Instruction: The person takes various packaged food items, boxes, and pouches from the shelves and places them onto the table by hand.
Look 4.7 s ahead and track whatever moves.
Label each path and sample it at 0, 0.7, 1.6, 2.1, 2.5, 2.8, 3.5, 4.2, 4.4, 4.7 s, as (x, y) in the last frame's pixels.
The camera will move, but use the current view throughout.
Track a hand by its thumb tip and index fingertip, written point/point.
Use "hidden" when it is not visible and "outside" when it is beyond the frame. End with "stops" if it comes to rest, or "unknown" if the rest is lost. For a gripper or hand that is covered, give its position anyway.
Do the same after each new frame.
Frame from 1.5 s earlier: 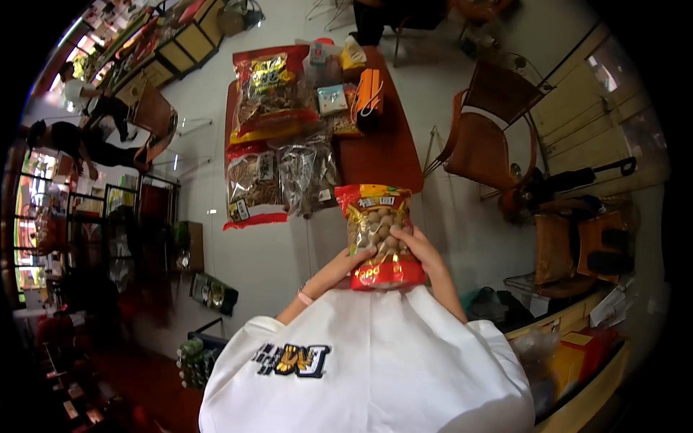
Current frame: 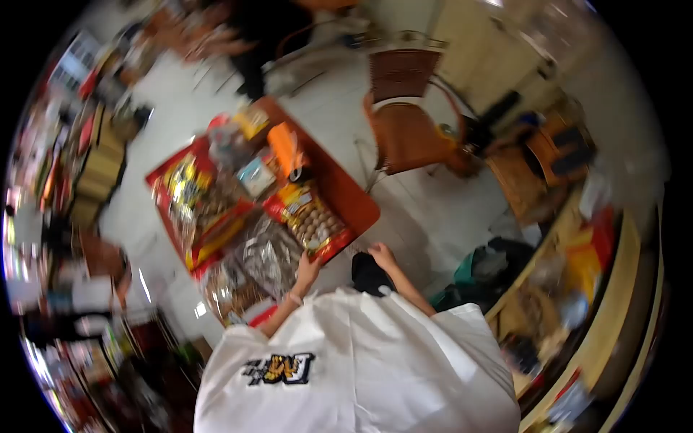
clear zip bag of dark dried food: hidden (570, 401) (570, 401) (575, 398) (575, 352) (570, 325) (561, 324) (422, 343) (351, 363) (304, 353)
left hand: (319, 258)/(311, 248) (372, 297)/(371, 297) (567, 373)/(569, 371) (588, 376)/(587, 376) (581, 334)/(570, 341) (572, 316)/(558, 322) (558, 344)/(563, 326) (424, 394)/(418, 380) (357, 412)/(344, 400) (304, 398)/(291, 382)
right hand: (368, 250)/(373, 246) (427, 340)/(426, 340) (558, 409)/(559, 418) (567, 401)/(561, 407) (573, 354)/(577, 364) (570, 335)/(575, 341) (558, 349)/(566, 336) (460, 391)/(465, 356) (389, 412)/(386, 384) (325, 391)/(320, 364)

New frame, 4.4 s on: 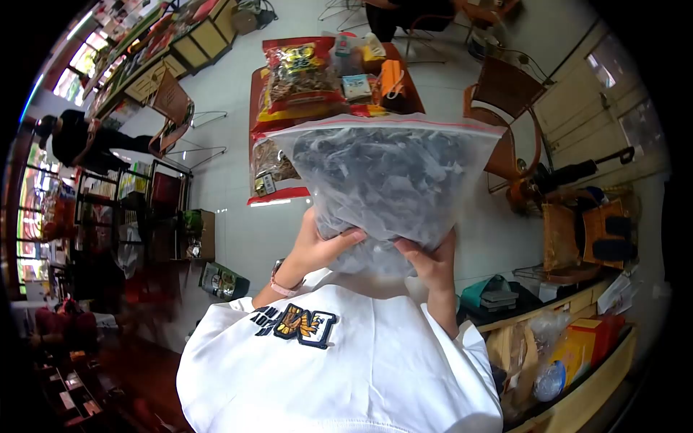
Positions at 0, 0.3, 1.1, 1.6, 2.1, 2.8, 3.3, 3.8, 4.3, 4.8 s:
clear zip bag of dark dried food: (381, 193) (340, 195) (332, 149) (333, 144) (330, 136) stops
left hand: (362, 235)/(360, 210) (310, 217)/(308, 197) (319, 131)/(311, 134) (332, 139)/(328, 124) (357, 209)/(362, 195) (409, 377)/(418, 372) (401, 404)/(401, 403) (394, 263)/(392, 260) (521, 283)/(521, 284) outside
right hand: (397, 245)/(412, 204) (337, 214)/(349, 188) (346, 132)/(356, 117) (399, 173)/(400, 168) (378, 329)/(386, 333) (393, 361)/(392, 358) (397, 368)/(396, 371) (375, 304)/(377, 314) (509, 341)/(512, 344) outside

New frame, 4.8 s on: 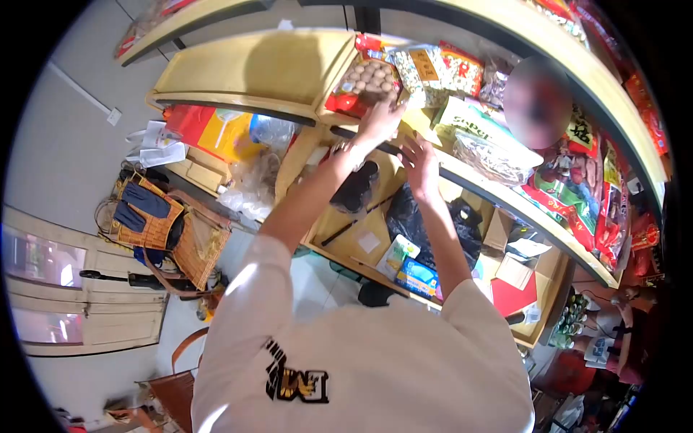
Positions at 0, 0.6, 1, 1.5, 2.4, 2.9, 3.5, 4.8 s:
clear bag of lotus seeds: (422, 74) (388, 91) (271, 244) outside outside outside outside outside
left hand: (407, 108)/(395, 113) (364, 99)/(362, 104) (291, 295)/(280, 295) outside outside outside outside (346, 413)/(336, 413)
right hand: (421, 137)/(414, 130) (437, 116)/(392, 112) (298, 248)/(290, 241) outside outside outside outside (377, 367)/(374, 362)

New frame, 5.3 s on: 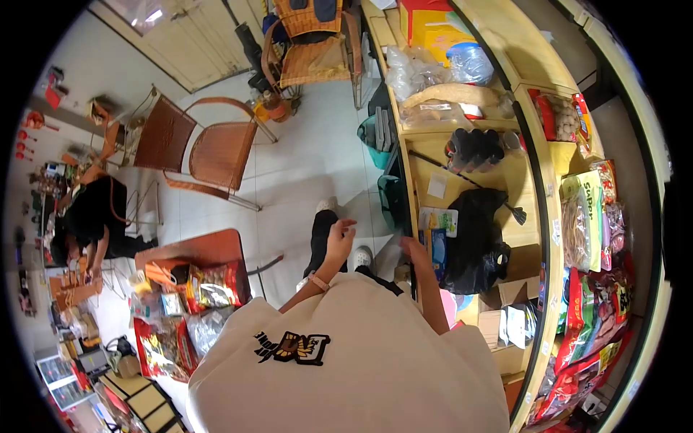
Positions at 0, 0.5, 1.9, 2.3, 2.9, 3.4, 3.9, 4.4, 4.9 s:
red bag of dried longans: (560, 117) (560, 117) (565, 115) (566, 105) (335, 125) (289, 278) (275, 346) (235, 385) (204, 338)
left hand: (355, 228)/(354, 221) (360, 151)/(364, 149) (527, 49)/(526, 69) (519, 65)/(521, 85) (330, 133)/(329, 136) (298, 303)/(283, 290) (286, 365)/(279, 359) (234, 400)/(233, 397) (210, 354)/(214, 351)
right hand: (407, 239)/(402, 239) (395, 171)/(393, 169) (541, 105)/(553, 105) (565, 107)/(566, 104) (391, 133)/(386, 120) (296, 268)/(292, 265) (267, 349)/(265, 340) (226, 387)/(221, 373) (198, 348)/(184, 326)

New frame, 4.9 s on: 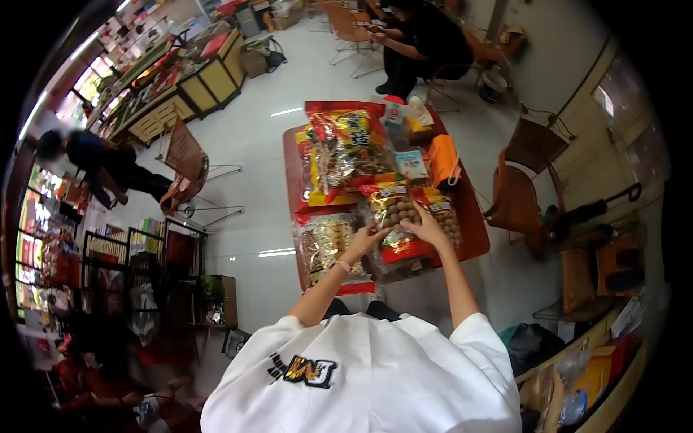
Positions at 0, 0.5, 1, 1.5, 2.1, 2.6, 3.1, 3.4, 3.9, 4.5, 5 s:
yellow vacuum pack of millet: outside outside outside outside outside outside outside outside outside outside (565, 371)
left hand: (385, 231)/(380, 230) (311, 267)/(316, 265) (289, 297)/(289, 298) (358, 331)/(359, 333) (426, 334)/(424, 332) (460, 344)/(457, 342) (503, 332)/(498, 330) (521, 371)/(521, 370) outside unknown
right hand: (402, 223)/(419, 200) (391, 232)/(407, 212) (375, 321)/(387, 307) (402, 396)/(412, 400) (420, 408)/(427, 417) (404, 410)/(409, 418) (471, 402)/(468, 410) outside outside outside (566, 385)/(568, 370)

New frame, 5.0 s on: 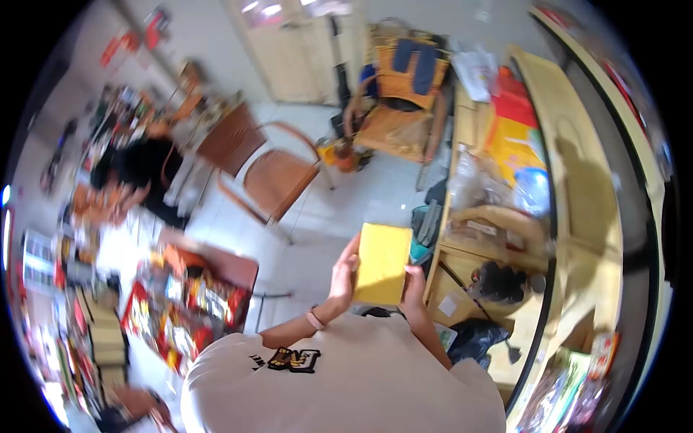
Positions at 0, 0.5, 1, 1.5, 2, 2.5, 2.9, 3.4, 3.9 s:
yellow vacuum pack of millet: (382, 262) (259, 332) (248, 331) (233, 278) (234, 273) stops
left hand: (356, 256)/(364, 234) (234, 347)/(231, 329) (230, 343)/(230, 331) (214, 280)/(218, 278) (220, 275)/(225, 276) (219, 278)/(224, 276) (214, 311)/(220, 306) (246, 318)/(255, 314) (348, 349)/(356, 350)
right hand: (408, 266)/(395, 250) (264, 324)/(252, 316) (240, 319)/(238, 319) (232, 267)/(232, 263) (233, 261)/(232, 258) (239, 262)/(238, 259) (243, 278)/(243, 270) (314, 317)/(315, 308) (406, 387)/(412, 381)

